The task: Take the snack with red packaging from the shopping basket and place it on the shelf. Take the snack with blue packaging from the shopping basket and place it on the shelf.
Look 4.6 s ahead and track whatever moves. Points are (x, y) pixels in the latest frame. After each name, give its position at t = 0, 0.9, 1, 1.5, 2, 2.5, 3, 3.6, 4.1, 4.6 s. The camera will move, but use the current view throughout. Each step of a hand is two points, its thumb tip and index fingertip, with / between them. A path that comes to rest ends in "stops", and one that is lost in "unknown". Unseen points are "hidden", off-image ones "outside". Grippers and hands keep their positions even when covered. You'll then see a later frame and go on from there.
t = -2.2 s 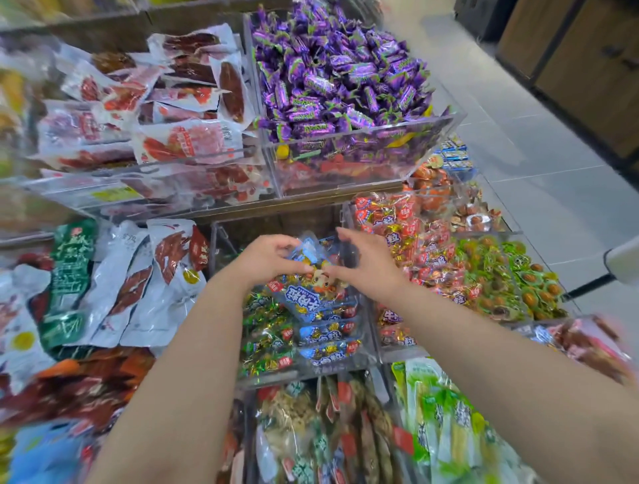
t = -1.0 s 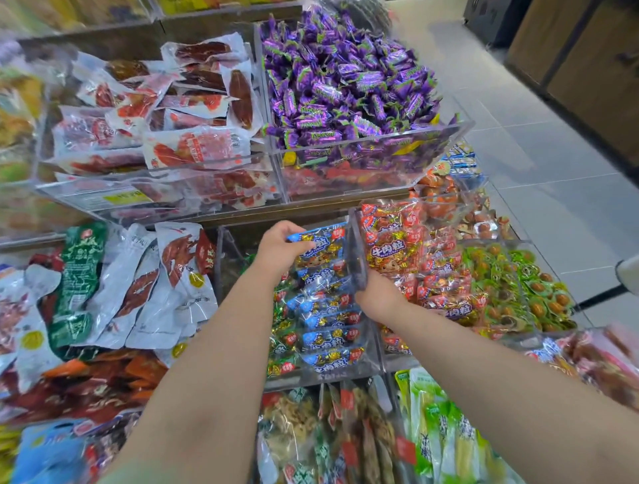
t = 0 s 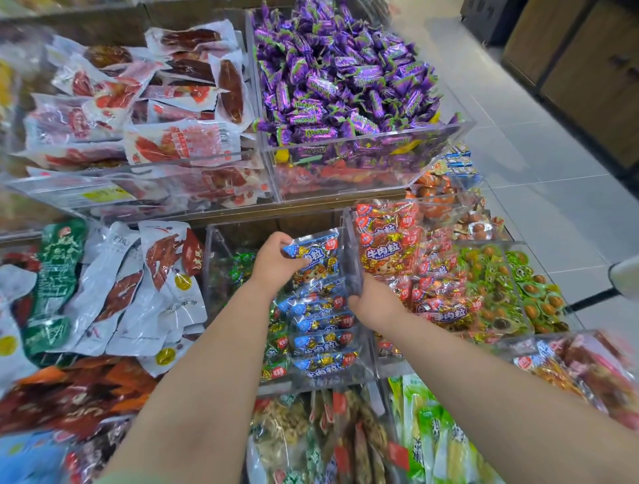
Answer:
blue beef snack packet: (316, 257) (313, 235) (312, 236) (307, 231) stops
left hand: (309, 258)/(294, 244) (314, 235)/(289, 235) (310, 234)/(277, 229) (302, 289)/(308, 292) (454, 415)/(465, 429) outside outside outside outside outside
right hand: (350, 294)/(356, 279) (350, 294)/(357, 278) (350, 295)/(356, 279) (356, 313)/(364, 291) (494, 449)/(482, 436) outside outside outside outside outside

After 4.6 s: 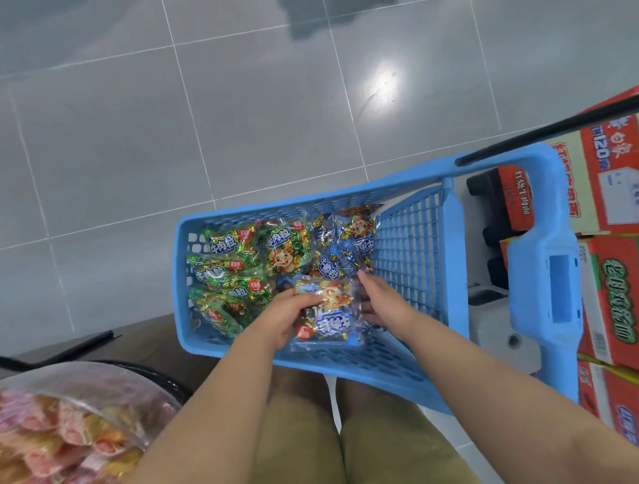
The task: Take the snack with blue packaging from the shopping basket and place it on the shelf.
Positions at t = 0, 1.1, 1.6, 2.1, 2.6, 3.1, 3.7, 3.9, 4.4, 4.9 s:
blue beef snack packet: (327, 311) (226, 389) outside outside outside outside outside outside hidden outside
blue beef snack packet: (336, 263) (281, 327) outside outside hidden outside outside outside hidden hidden
left hand: (325, 298)/(312, 290) (228, 369)/(220, 359) outside outside outside outside outside outside outside outside
right hand: (353, 272)/(353, 277) (298, 295)/(300, 290) outside outside unknown

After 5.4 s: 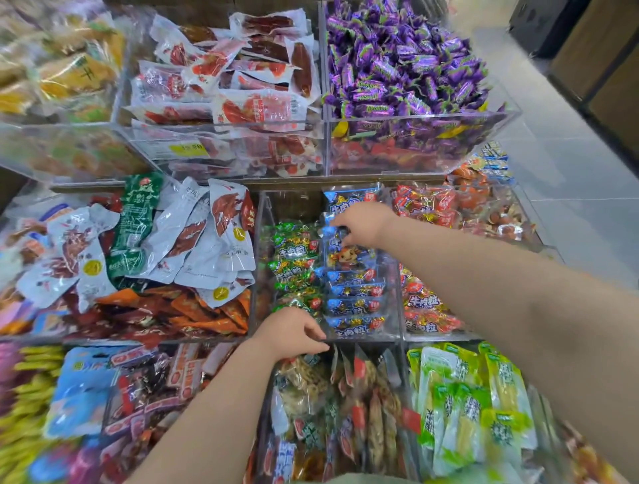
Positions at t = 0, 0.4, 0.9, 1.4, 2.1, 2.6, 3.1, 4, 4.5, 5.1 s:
blue beef snack packet: (348, 247) (348, 245) (346, 244) (353, 249) (417, 289) stops
left hand: (330, 345)/(326, 339) (330, 345)/(324, 339) (329, 342)/(321, 340) (328, 342)/(318, 343) outside outside outside outside outside outside
right hand: (342, 237)/(329, 218) (350, 237)/(336, 223) (354, 236)/(350, 210) (371, 252)/(364, 226) outside outside outside outside outside outside

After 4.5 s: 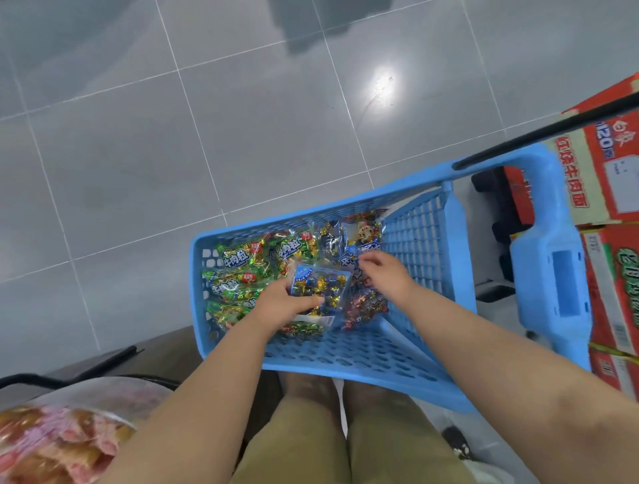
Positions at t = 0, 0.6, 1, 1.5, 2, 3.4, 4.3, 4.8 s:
blue beef snack packet: (347, 275) (346, 279) (366, 292) (289, 408) outside hidden hidden hidden
blue beef snack packet: (319, 291) (301, 294) (290, 300) (217, 434) outside outside outside outside
left hand: (323, 294)/(307, 287) (305, 293)/(287, 296) (290, 289)/(262, 291) (218, 438)/(215, 432) outside outside outside outside
right hand: (360, 258)/(356, 257) (341, 291)/(357, 270) (371, 293)/(379, 276) (296, 378)/(295, 328) outside outside outside outside

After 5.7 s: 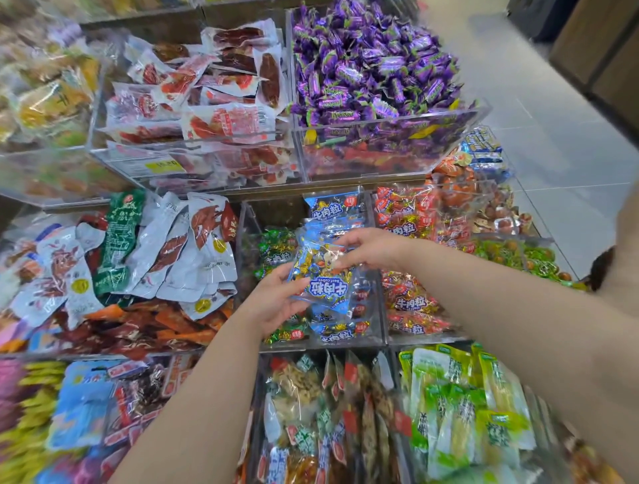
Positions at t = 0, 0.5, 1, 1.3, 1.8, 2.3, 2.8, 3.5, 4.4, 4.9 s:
blue beef snack packet: (323, 272) (331, 270) (327, 240) (311, 217) (319, 244) (324, 271) (332, 255) (329, 267) (413, 310) hidden
left hand: (309, 281)/(313, 267) (312, 270)/(310, 266) (306, 260)/(298, 255) (297, 240)/(293, 240) (306, 242)/(302, 232) (312, 284)/(297, 266) (326, 264)/(316, 252) (322, 276)/(309, 269) (637, 431)/outside outside
right hand: (331, 264)/(326, 247) (333, 266)/(329, 249) (331, 234)/(330, 222) (329, 231)/(336, 214) (326, 244)/(323, 214) (336, 263)/(332, 245) (341, 267)/(342, 222) (342, 273)/(338, 227) outside outside

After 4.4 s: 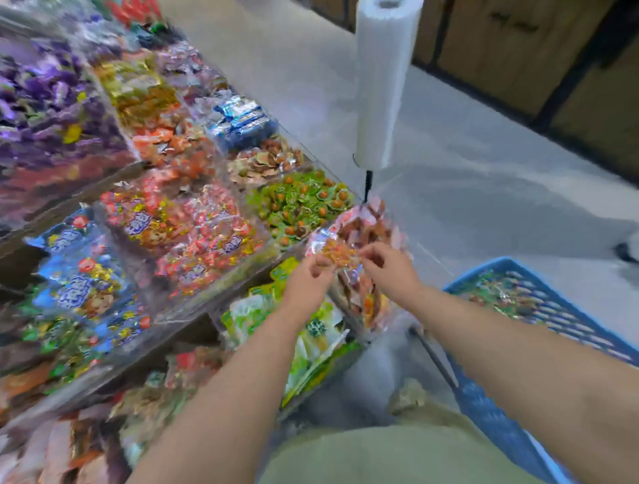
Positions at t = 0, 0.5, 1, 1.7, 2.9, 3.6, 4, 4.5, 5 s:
blue beef snack packet: hidden hidden (578, 388) (565, 393) (534, 334) (529, 320) (493, 315) (260, 269) (29, 335)
blue beef snack packet: hidden hidden (563, 358) (563, 358) hidden (553, 365) (589, 346) (331, 256) (130, 280)
left hand: (332, 270)/(332, 270) (510, 325)/(508, 328) (541, 357)/(541, 357) (557, 359)/(535, 357) (540, 320)/(509, 315) (519, 322)/(515, 318) (479, 303)/(476, 303) (253, 261)/(233, 264) (12, 329)/(19, 330)
right hand: (362, 261)/(356, 258) (548, 358)/(544, 354) (546, 412)/(552, 412) (557, 397)/(553, 396) (558, 380)/(554, 370) (542, 369)/(562, 383) (584, 353)/(598, 353) (334, 269)/(339, 251) (124, 286)/(165, 254)

